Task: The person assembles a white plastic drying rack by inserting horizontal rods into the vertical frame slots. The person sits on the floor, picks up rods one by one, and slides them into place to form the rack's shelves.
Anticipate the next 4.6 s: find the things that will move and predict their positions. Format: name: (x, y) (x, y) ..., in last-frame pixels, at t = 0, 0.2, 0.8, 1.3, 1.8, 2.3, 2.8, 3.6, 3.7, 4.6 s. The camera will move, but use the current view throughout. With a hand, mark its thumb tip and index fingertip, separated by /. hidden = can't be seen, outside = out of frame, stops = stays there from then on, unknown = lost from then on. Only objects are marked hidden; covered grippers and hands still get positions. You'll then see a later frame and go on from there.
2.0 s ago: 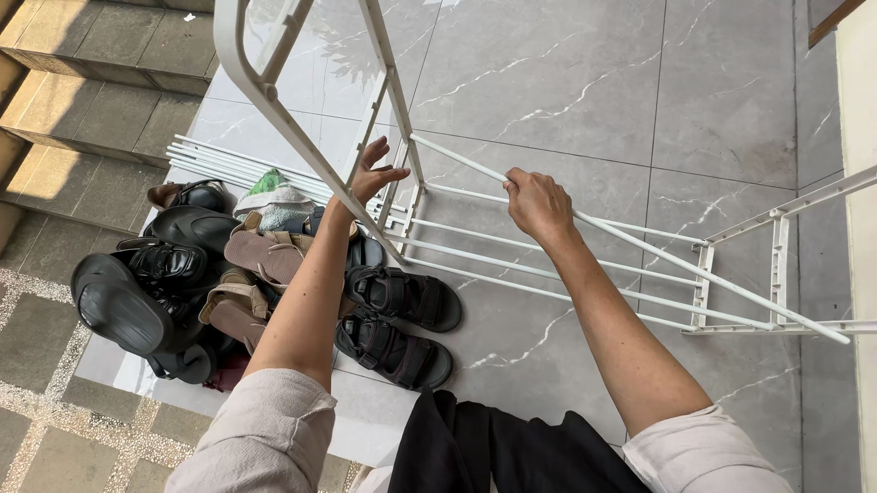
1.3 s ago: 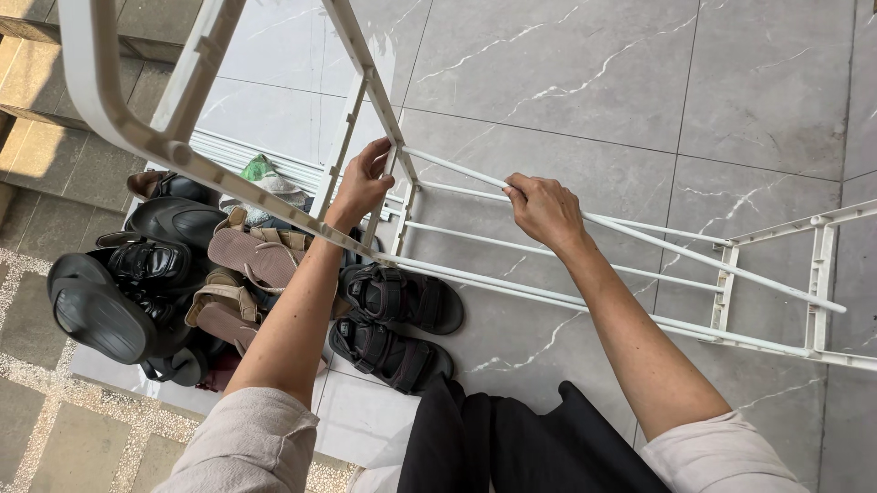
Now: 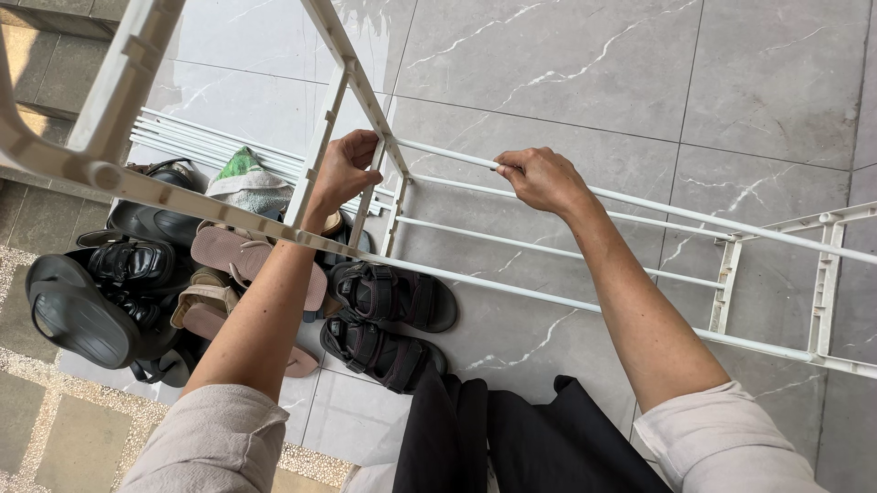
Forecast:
white rod: (630, 200) (627, 201) (618, 192) (557, 180) (559, 178) (533, 183) (533, 174) (528, 172) (525, 173) (533, 168)
white plastic rack frame: (555, 253) (553, 254) (538, 252) (531, 245) (531, 245) (509, 252) (513, 250) (515, 246) (517, 247) (510, 249)
left hand: (379, 179)/(380, 139) (378, 178)/(382, 139) (372, 178)/(376, 141) (300, 209)/(291, 200) (537, 202)/(545, 180) (713, 234)/(723, 222) (721, 215)/(719, 212) (714, 214)/(710, 212) (715, 213)/(710, 210) (696, 179)/(692, 155)
right hand: (501, 172)/(499, 175) (498, 175)/(497, 177) (493, 167)/(488, 180) (471, 170)/(477, 169) (575, 179)/(566, 166) (765, 218)/(759, 218) (802, 215)/(768, 227) (804, 209)/(772, 221) (804, 209)/(769, 222) (743, 199)/(780, 191)

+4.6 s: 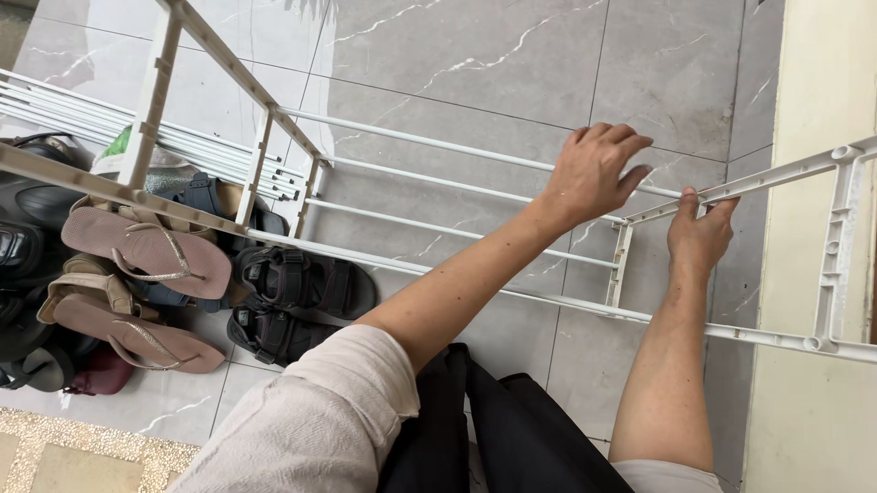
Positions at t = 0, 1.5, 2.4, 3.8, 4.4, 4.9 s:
white plastic rack frame: (463, 234) (464, 229) (461, 224) (459, 220) (475, 247) (475, 247)
left hand: (645, 168)/(643, 143) (299, 119)/(281, 104) (286, 80)/(300, 105) (308, 132)/(273, 152) (385, 236)/(347, 192) (258, 382)/(246, 345)
right hand: (688, 191)/(722, 184) (691, 217)/(702, 196) (696, 152)/(684, 172) (661, 171)/(682, 189) (641, 209)/(700, 183) (413, 337)/(417, 316)

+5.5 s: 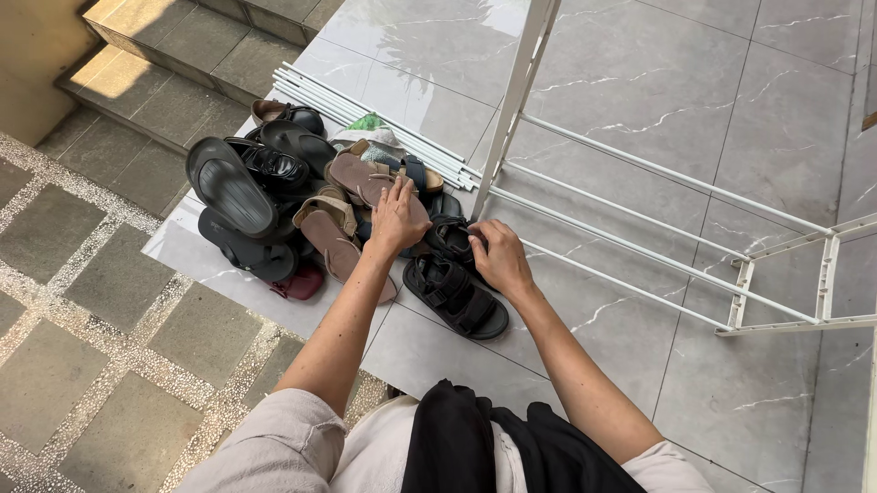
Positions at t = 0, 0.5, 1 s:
left hand: (430, 229)/(410, 180) (395, 232)/(394, 155) (392, 239)/(391, 163)
right hand: (471, 239)/(472, 231) (430, 187)/(432, 181) (428, 151)/(429, 149)

